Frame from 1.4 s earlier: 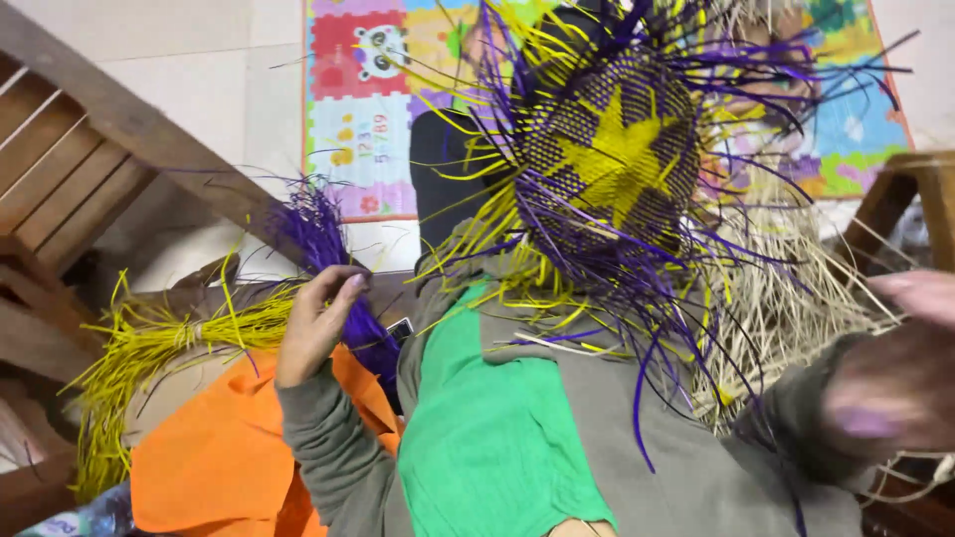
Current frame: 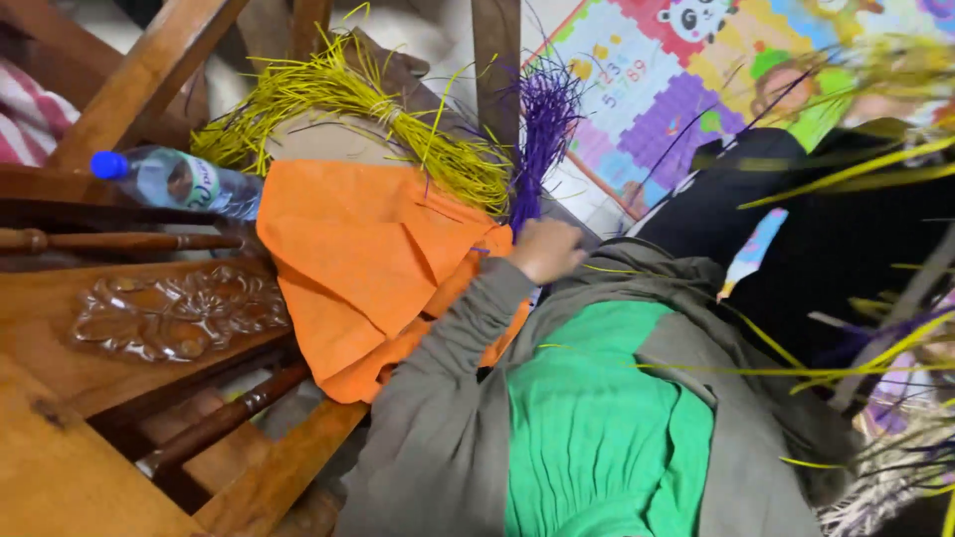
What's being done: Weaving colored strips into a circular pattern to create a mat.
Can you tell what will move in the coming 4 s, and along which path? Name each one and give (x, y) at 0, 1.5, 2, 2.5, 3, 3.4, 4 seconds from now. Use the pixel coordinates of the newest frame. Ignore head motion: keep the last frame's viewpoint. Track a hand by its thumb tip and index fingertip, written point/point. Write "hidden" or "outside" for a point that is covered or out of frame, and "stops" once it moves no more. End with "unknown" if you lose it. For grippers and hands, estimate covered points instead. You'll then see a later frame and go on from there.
left hand: (582, 255)/(571, 248) (597, 250)/(600, 209) (597, 230)/(598, 196) (632, 207)/(638, 202) (733, 355)/(759, 352) (739, 502)/(778, 511) outside

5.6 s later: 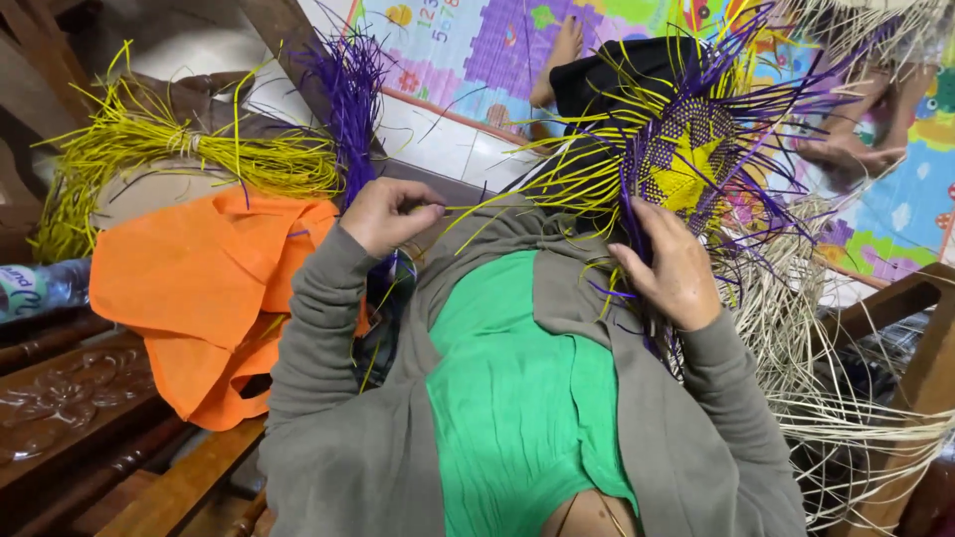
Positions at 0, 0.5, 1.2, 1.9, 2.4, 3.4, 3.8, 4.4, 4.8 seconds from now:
thin yellow strip: (477, 207) (464, 210) (476, 208) (477, 203) (450, 205) (486, 176) (523, 193) (510, 175) (470, 169)
left hand: (433, 217)/(440, 211) (425, 220)/(431, 215) (428, 223)/(432, 220) (448, 219)/(447, 226) (384, 219)/(391, 223) (340, 164)/(332, 151) (520, 198)/(518, 193) (497, 159)/(493, 159) (394, 132)/(392, 130)
right hand: (613, 251)/(632, 202) (676, 230)/(673, 201) (522, 197)/(521, 193) (522, 198)/(512, 191) (518, 203)/(515, 201) (543, 193)/(537, 193) (535, 194)/(532, 204) stops

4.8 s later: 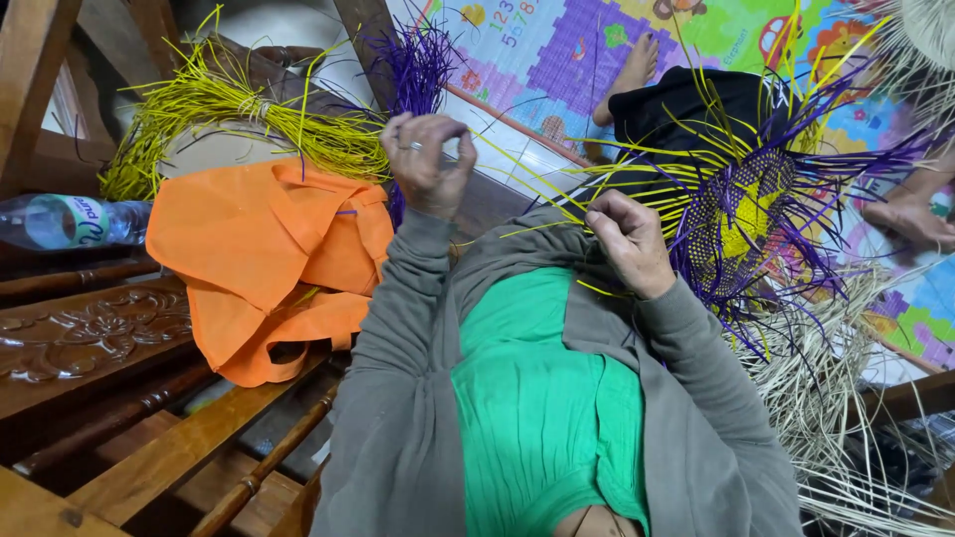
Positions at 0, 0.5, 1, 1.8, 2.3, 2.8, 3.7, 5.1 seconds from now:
thin yellow strip: (534, 176) (526, 175) (477, 198) (532, 188) (533, 183) (535, 199) (489, 237) (543, 222)
left hand: (467, 129)/(466, 127) (389, 123)/(379, 100) (557, 211)/(550, 206) (548, 217)/(555, 208) (500, 173)/(496, 169) (394, 164)/(392, 130) (537, 240)/(540, 232) (537, 230)/(538, 214)
right hand: (593, 215)/(589, 225) (585, 218)/(582, 223) (561, 215)/(561, 217) (563, 217)/(561, 219) (573, 215)/(566, 216) (562, 219)/(559, 215) (554, 236)/(556, 235) (551, 227)/(549, 220)

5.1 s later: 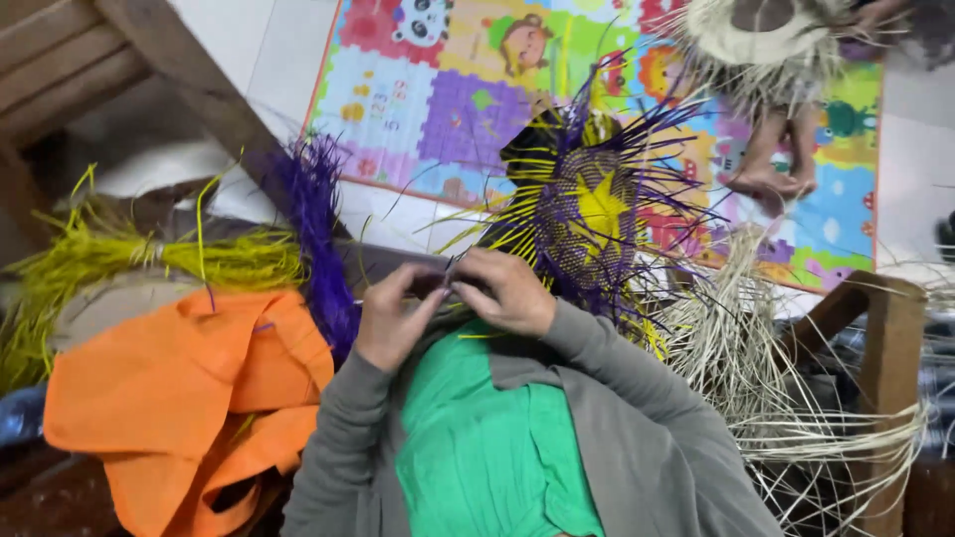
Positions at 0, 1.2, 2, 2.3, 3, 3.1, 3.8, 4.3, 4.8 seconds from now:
thin yellow strip: hidden hidden hidden hidden hidden hidden (242, 214) (307, 247) (383, 285)
left hand: (445, 292)/(441, 278) (181, 222)/(153, 210) (212, 208)/(211, 205) (217, 236)/(209, 236) (178, 244)/(153, 219) (172, 239)/(169, 233) (214, 213)/(232, 215) (337, 254)/(345, 248) (449, 288)/(452, 286)
right hand: (456, 286)/(453, 280) (552, 264)/(549, 254) (496, 220)/(490, 214) (479, 220)/(471, 214) (452, 234)/(445, 225) (450, 236)/(442, 226) (457, 259)/(447, 249) (459, 273)/(435, 248) (462, 275)/(454, 269)

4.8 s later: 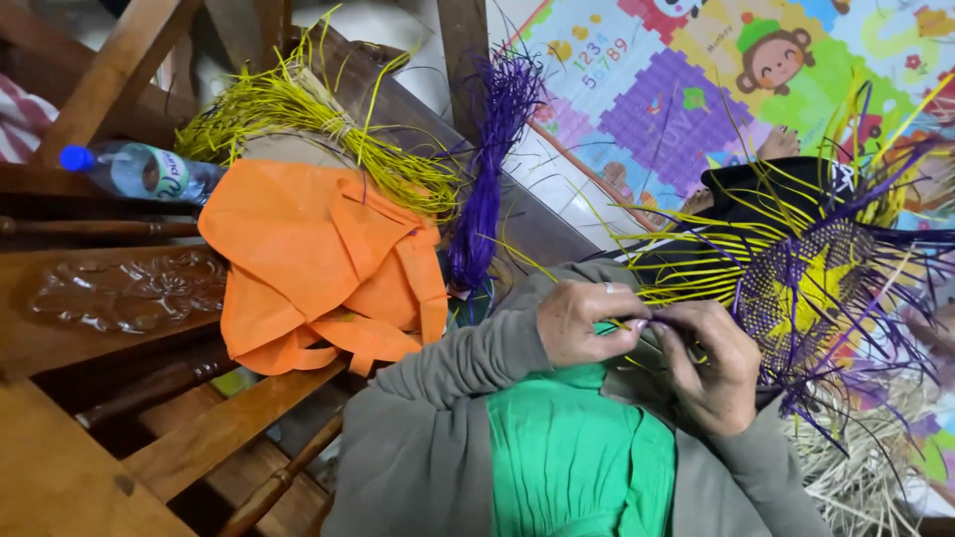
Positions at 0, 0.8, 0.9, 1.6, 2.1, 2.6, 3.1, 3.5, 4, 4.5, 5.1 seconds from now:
thin yellow strip: (575, 288) (549, 284) (575, 284) (685, 325) (677, 323) (626, 319) (609, 305) (661, 336) (629, 327) (630, 291) (613, 285)
left hand: (642, 328)/(644, 327) (601, 291)/(607, 290) (615, 287)/(617, 294) (721, 357)/(719, 353) (697, 368)/(683, 365) (662, 349)/(649, 353) (652, 318)/(645, 327) (680, 340)/(668, 348) (673, 359)/(662, 362) (711, 363)/(703, 357) (685, 339)/(691, 336)
right hand: (659, 322)/(657, 312) (756, 329)/(755, 328) (761, 328)/(762, 326) (752, 360)/(751, 357) (757, 365)/(762, 368) (843, 313)/(837, 313) (858, 326)/(858, 321) (767, 373)/(738, 349) (854, 330)/(847, 325) (879, 321)/(874, 326) (920, 343)/(928, 345)

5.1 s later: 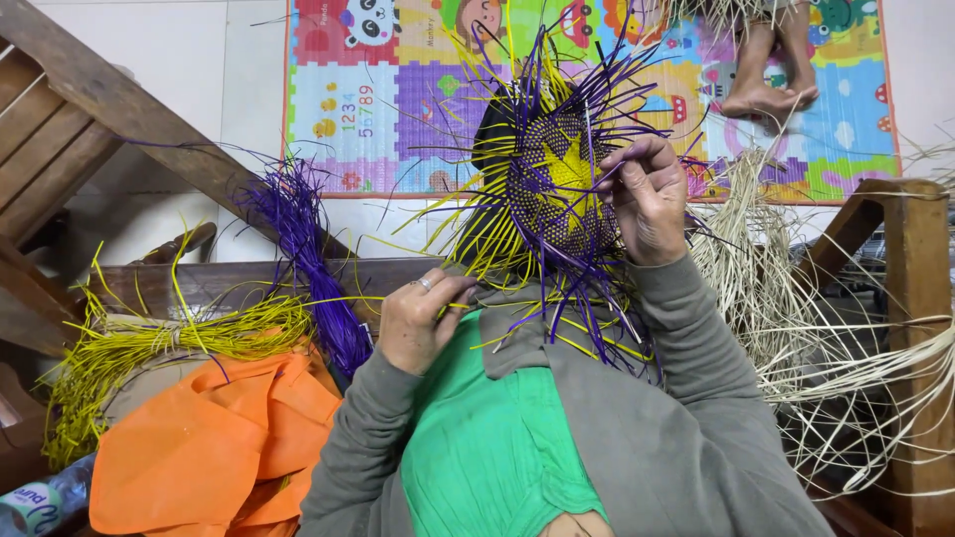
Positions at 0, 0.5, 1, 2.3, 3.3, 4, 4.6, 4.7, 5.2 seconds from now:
left hand: (471, 291)/(473, 285) (466, 286)/(469, 280) (437, 250)/(479, 252) (463, 251)/(472, 244) (492, 277)/(499, 277) (393, 271)/(403, 274) (380, 244)/(380, 216) (422, 251)/(422, 225) (483, 242)/(497, 245)
right hand: (629, 158)/(637, 155) (677, 152)/(681, 137) (602, 234)/(558, 223) (491, 230)/(489, 229) (504, 263)/(513, 273) (588, 170)/(580, 162) (552, 215)/(548, 206) (533, 231)/(528, 222) (510, 234)/(509, 230)

